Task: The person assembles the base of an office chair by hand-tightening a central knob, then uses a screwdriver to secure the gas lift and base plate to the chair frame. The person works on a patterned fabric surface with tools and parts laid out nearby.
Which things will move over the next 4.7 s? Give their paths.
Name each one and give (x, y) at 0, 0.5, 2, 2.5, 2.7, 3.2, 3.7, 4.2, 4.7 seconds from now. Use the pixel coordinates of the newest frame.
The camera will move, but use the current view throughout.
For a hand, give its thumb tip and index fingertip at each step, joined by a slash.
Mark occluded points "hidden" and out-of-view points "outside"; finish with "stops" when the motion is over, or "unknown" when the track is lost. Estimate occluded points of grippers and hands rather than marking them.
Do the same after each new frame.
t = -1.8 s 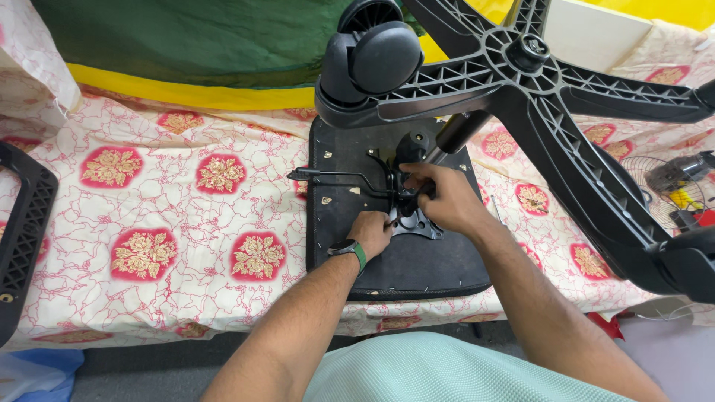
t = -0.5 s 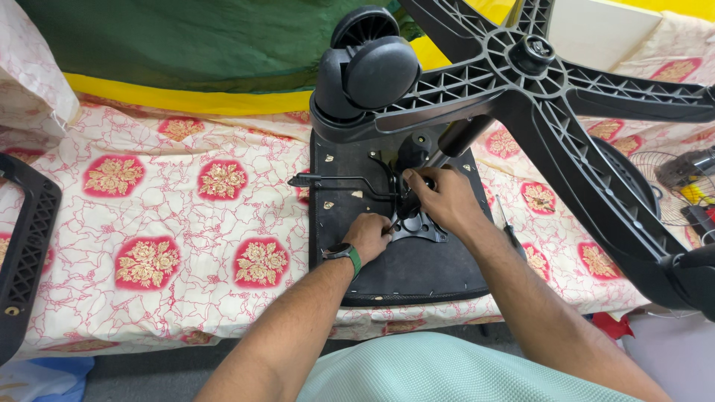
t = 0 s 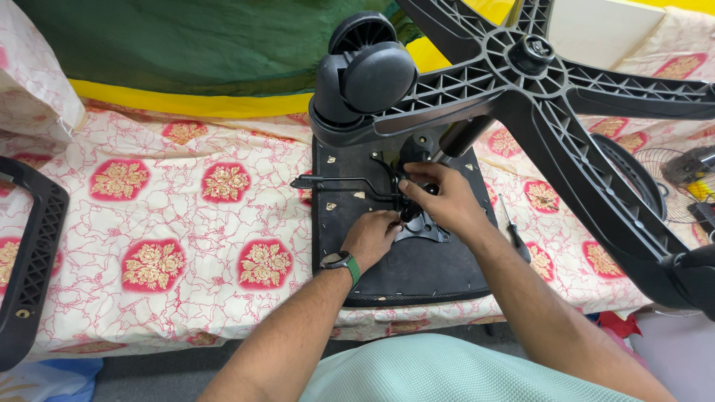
right hand: (404, 187)/(410, 167) (402, 197)/(405, 166) (399, 196)/(404, 164) (418, 196)/(407, 167) (413, 189)/(419, 174) (416, 189)/(426, 169) (417, 186)/(420, 166) stops

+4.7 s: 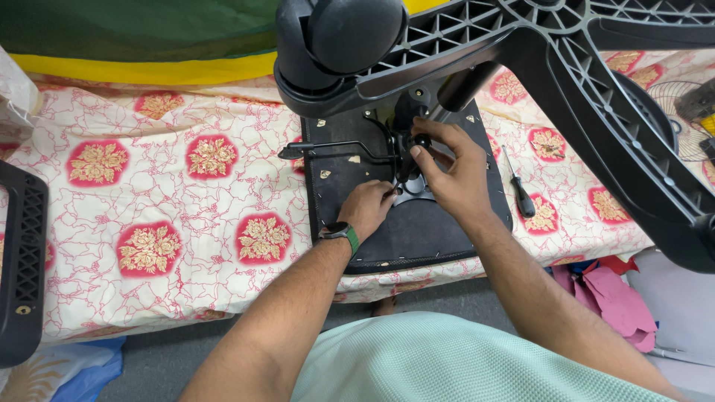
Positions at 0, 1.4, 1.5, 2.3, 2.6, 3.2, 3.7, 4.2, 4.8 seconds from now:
black-handled screwdriver: (413, 154) (415, 158) (415, 159) (408, 151) (412, 154) (412, 155) (411, 152) (425, 169) (425, 157)
left hand: (395, 195)/(392, 193) (389, 198)/(390, 188) (387, 199)/(392, 185) (397, 182)/(399, 168) (399, 184)/(397, 179) (402, 182)/(399, 178) (394, 183)/(396, 177) (393, 189)/(391, 183) (404, 167)/(399, 150)
right hand: (415, 151)/(417, 122) (429, 156)/(421, 130) (413, 152)/(417, 128) (416, 151)/(417, 123) (400, 162)/(416, 125) (396, 166)/(410, 130) (409, 165)/(416, 121) (392, 183)/(398, 170) (399, 175)/(407, 170)

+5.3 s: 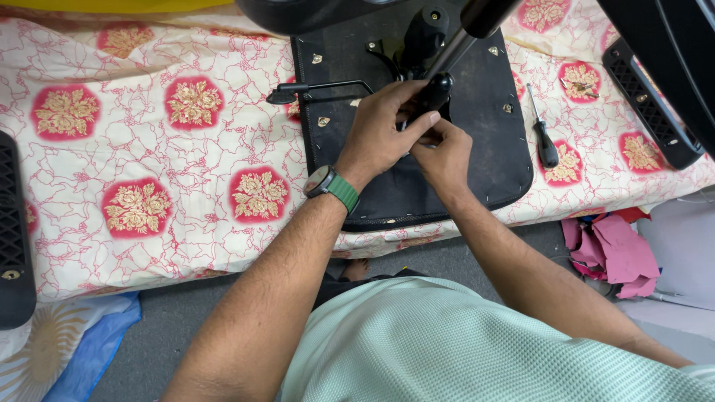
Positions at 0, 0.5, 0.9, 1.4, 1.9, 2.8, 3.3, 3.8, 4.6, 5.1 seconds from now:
black-handled screwdriver: (429, 97) (419, 102) (418, 97) (433, 102) (424, 104) (420, 126) (429, 100) (423, 108) (422, 107) (422, 124)
left hand: (435, 116)/(428, 87) (393, 129)/(402, 104) (396, 132)/(406, 107) (386, 141)/(396, 125) (393, 155)/(393, 142) (395, 153)/(400, 148) (401, 153)/(401, 146) stops
right hand: (414, 135)/(416, 128) (402, 141)/(402, 133) (402, 140)/(403, 132) (405, 137)/(407, 132) (404, 142)/(401, 133) (402, 146)/(406, 137) (406, 140)/(407, 128) (404, 140)/(411, 134) (406, 145)/(402, 139) (405, 145)/(406, 126)

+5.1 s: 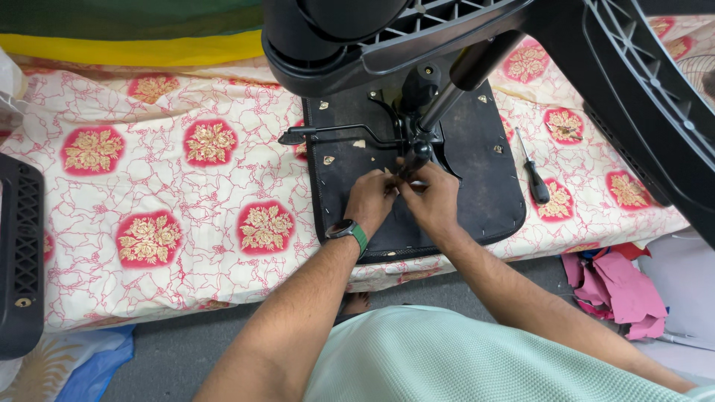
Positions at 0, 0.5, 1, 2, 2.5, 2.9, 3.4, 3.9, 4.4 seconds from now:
black-handled screwdriver: (414, 159) (424, 154) (425, 151) (417, 143) (423, 147) (414, 146) (414, 145) (422, 146) (424, 149)
right hand: (400, 178)/(399, 161) (405, 178)/(407, 145) (400, 172)/(407, 154) (403, 172)/(402, 142) (400, 171)/(407, 144) (403, 175)/(409, 163) (403, 173)/(402, 162) (404, 170)/(406, 159) (403, 171)/(406, 148)

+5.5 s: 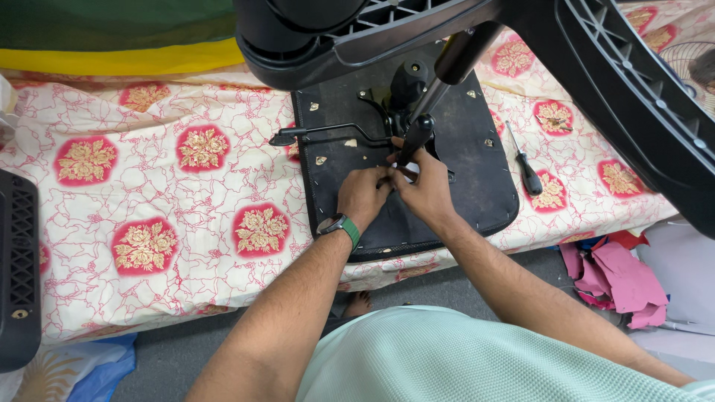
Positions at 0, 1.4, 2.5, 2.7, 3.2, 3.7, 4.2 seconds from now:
right hand: (395, 170)/(395, 140) (394, 170)/(398, 147) (398, 172)/(402, 154) (400, 174)/(396, 142) (398, 173)/(401, 163) (394, 170)/(401, 145) (396, 175)/(395, 150)

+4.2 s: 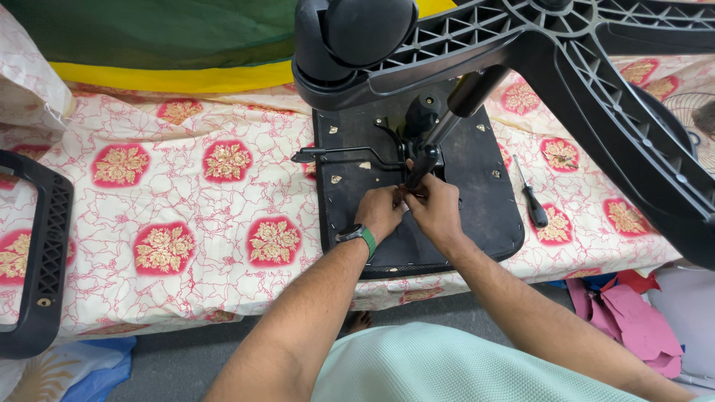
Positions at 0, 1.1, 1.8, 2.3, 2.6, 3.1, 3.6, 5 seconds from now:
black-handled screwdriver: (420, 169) (428, 163) (427, 163) (419, 162) (413, 160) (424, 160) (436, 167) (419, 171)
left hand: (407, 203)/(404, 195) (407, 204)/(402, 197) (408, 203)/(405, 197) (404, 202)/(406, 191) (404, 200)/(404, 192) (399, 201)/(405, 186) (411, 198)/(409, 192) (388, 217)/(395, 196)
right hand: (408, 192)/(408, 169) (406, 188)/(412, 174) (412, 190)/(414, 165) (410, 189)/(411, 171) (404, 188)/(400, 164) (414, 188)/(414, 150) (416, 158)/(433, 134) (412, 164)/(418, 146)

